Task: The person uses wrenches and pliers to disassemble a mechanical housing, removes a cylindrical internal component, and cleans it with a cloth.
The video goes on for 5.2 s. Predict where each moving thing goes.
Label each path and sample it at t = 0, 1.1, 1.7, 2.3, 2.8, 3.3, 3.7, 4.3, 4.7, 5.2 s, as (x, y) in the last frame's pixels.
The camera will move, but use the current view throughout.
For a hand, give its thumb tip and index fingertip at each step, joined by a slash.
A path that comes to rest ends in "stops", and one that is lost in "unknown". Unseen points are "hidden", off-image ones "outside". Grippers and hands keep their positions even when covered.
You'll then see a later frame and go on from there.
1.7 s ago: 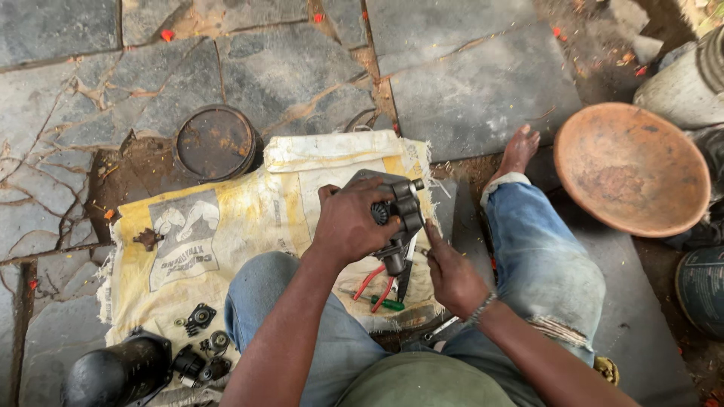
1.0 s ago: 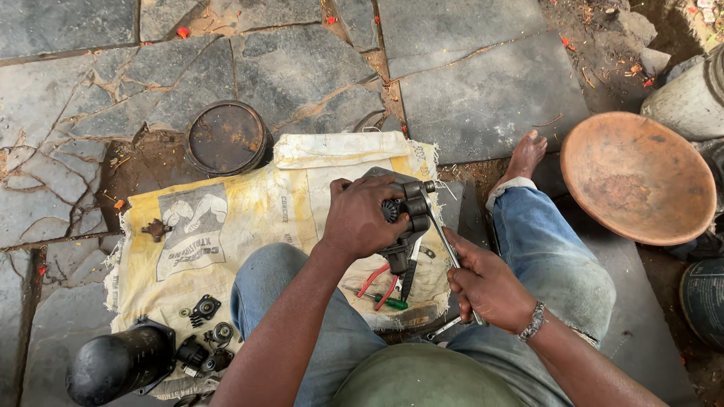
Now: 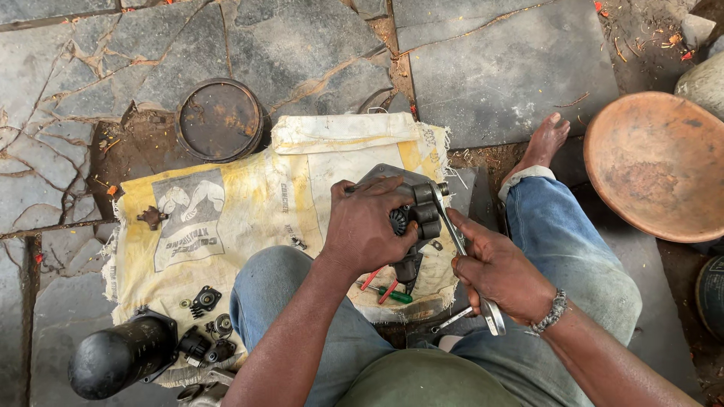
right hand: (449, 263)/(447, 212) (467, 284)/(459, 225) (468, 263)/(456, 216) (453, 265)/(454, 213) (462, 273)/(468, 225) (457, 255)/(447, 203) (459, 249)/(452, 196) (456, 266)/(466, 219) (462, 247)/(443, 204) (457, 250)/(448, 199)

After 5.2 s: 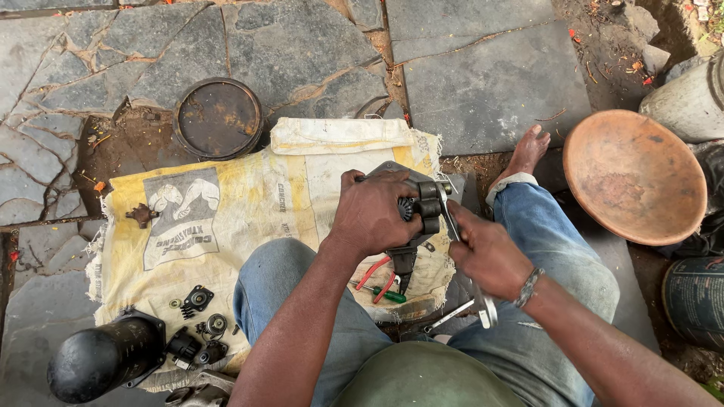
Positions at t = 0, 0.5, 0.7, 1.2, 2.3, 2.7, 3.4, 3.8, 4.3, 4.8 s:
dark metal valve housing: (413, 215) (411, 217) (412, 219) (412, 214) (410, 221) (409, 218) (410, 220) (411, 220) (409, 218) (396, 217)
large open-ended wrench: (465, 254) (446, 242) (454, 243) (478, 256) (467, 226) (470, 244) (460, 252) (462, 257) (441, 229) (432, 169)
threaded cylindrical metal fitting: (445, 189) (442, 193) (443, 194) (444, 194) (443, 199) (442, 199) (440, 201) (441, 200) (434, 203) (418, 193)
left hand: (415, 222)/(411, 200) (414, 226)/(411, 202) (414, 228)/(410, 203) (414, 223)/(409, 199) (410, 229)/(410, 205) (410, 227)/(407, 206) (408, 232)/(407, 210) (410, 230)/(409, 208) (407, 234)/(406, 210) (389, 227)/(390, 202)
right hand: (454, 249)/(445, 200) (442, 251)/(452, 209) (453, 256)/(456, 207) (463, 247)/(452, 202) (467, 240)/(466, 221) (476, 268)/(471, 229) (460, 264)/(456, 225) (461, 269)/(450, 230) (438, 235)/(440, 231) (427, 153)/(436, 149)

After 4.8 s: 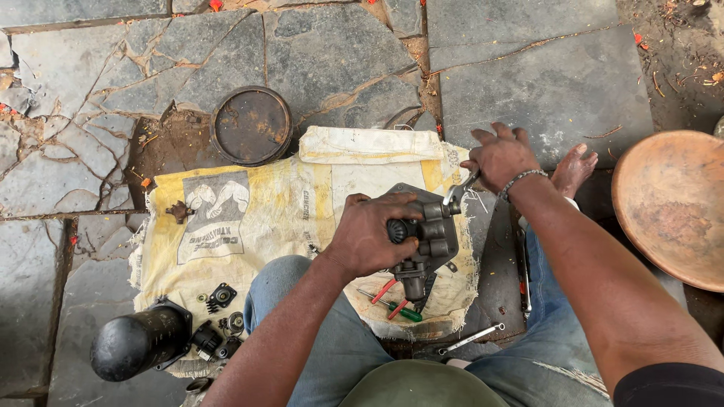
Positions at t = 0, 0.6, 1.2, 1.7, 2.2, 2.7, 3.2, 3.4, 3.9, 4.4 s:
dark metal valve housing: (421, 239) (430, 228) (426, 223) (436, 250) (460, 237) (440, 231) (442, 233) (438, 235) (435, 235) (429, 236)
large open-ended wrench: (468, 184) (443, 160) (492, 230) (570, 263) (504, 260) (460, 264) (468, 255) (480, 220) (475, 286) (475, 279)
threaded cylindrical metal fitting: (451, 208) (463, 201) (452, 186) (463, 216) (494, 233) (474, 219) (476, 225) (475, 224) (473, 219) (452, 216)
left hand: (412, 249)/(416, 222) (421, 235)/(426, 212) (421, 222)/(418, 202) (422, 260)/(423, 232) (442, 271)/(447, 240) (444, 255)/(439, 231) (438, 258)/(440, 232) (438, 254)/(438, 231) (447, 227)/(442, 203) (437, 226)/(435, 206)
right hand: (464, 168)/(475, 164) (437, 106)/(437, 112) (520, 267)/(521, 249) (548, 295)/(547, 293) (487, 281)/(482, 273) (453, 275)/(445, 270) (463, 269)/(456, 265) (476, 241)/(465, 235) (473, 297)/(461, 282) (470, 287)/(457, 277)

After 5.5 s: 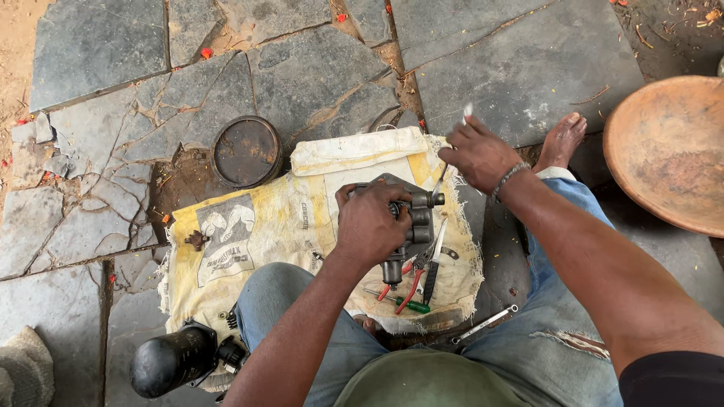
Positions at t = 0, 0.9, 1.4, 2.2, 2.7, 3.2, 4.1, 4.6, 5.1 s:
large open-ended wrench: (449, 161) (468, 243) (442, 246) (447, 310) stops
threaded cylindrical metal fitting: (436, 199) (439, 212) (440, 209) (438, 209) (434, 210) (432, 210) (429, 210) (433, 211) (445, 213)
right hand: (456, 154)/(447, 154) (478, 259)/(471, 231) (440, 259)/(441, 253) (447, 201)/(445, 224) (439, 214)/(437, 208) (440, 207)/(435, 211) (437, 215)/(434, 212) (446, 211)/(442, 205) (455, 217)/(452, 207)

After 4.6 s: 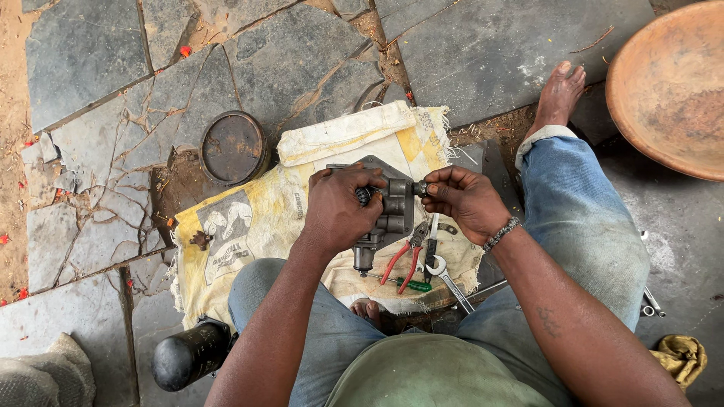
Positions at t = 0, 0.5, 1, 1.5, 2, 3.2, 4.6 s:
threaded cylindrical metal fitting: (420, 189) (437, 189) (443, 183) (433, 165) (458, 220) (471, 275) (424, 243)
left hand: (377, 200)/(382, 189) (378, 199)/(382, 186) (388, 199)/(375, 176) (367, 204)/(354, 181) (278, 221)/(276, 204) (472, 299)/(472, 261) (399, 241)/(426, 227)
right hand: (433, 187)/(430, 182) (447, 192)/(443, 182) (451, 186)/(448, 177) (444, 165)/(440, 166) (461, 216)/(460, 215) (474, 286)/(468, 259) unknown

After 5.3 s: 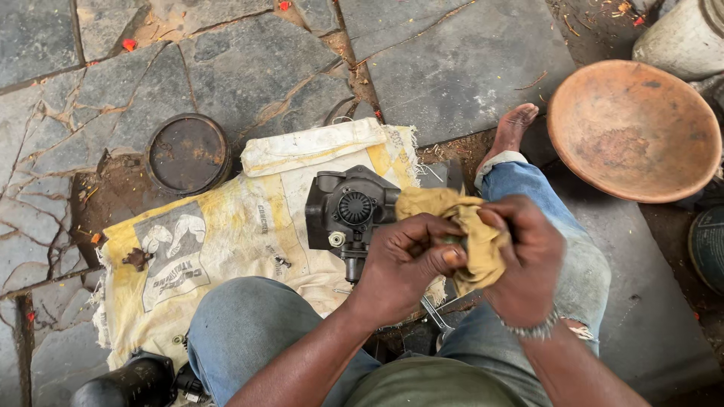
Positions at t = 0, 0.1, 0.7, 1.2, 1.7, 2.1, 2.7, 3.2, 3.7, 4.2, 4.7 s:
threaded cylindrical metal fitting: (452, 241) (454, 233) (450, 238) (477, 246) (432, 213) (467, 229) (477, 205) (429, 201) (463, 245) hidden hidden
yellow cloth rag: (464, 232) (464, 243) (484, 244) (495, 275) (521, 275) (504, 280) (495, 280) (483, 267) (508, 228) (497, 249) (501, 240)
left hand: (449, 247)/(456, 237) (453, 248)/(458, 234) (434, 233)/(454, 237) (478, 268)/(472, 235) (431, 224)/(431, 205) (460, 237)/(462, 224) (473, 217)/(469, 199) (432, 212)/(432, 189) (474, 255)/(456, 238) (454, 234)/(450, 257) (454, 221)/(452, 243)
right hand: (463, 231)/(475, 228) (467, 238)/(477, 225) (510, 263)/(510, 234) (519, 253)/(489, 240) (584, 245)/(518, 233) (535, 235)/(509, 236) (532, 221)/(508, 236) (522, 233)/(482, 214) (463, 240)/(471, 218) (459, 236)/(463, 223) (460, 226)/(455, 216)

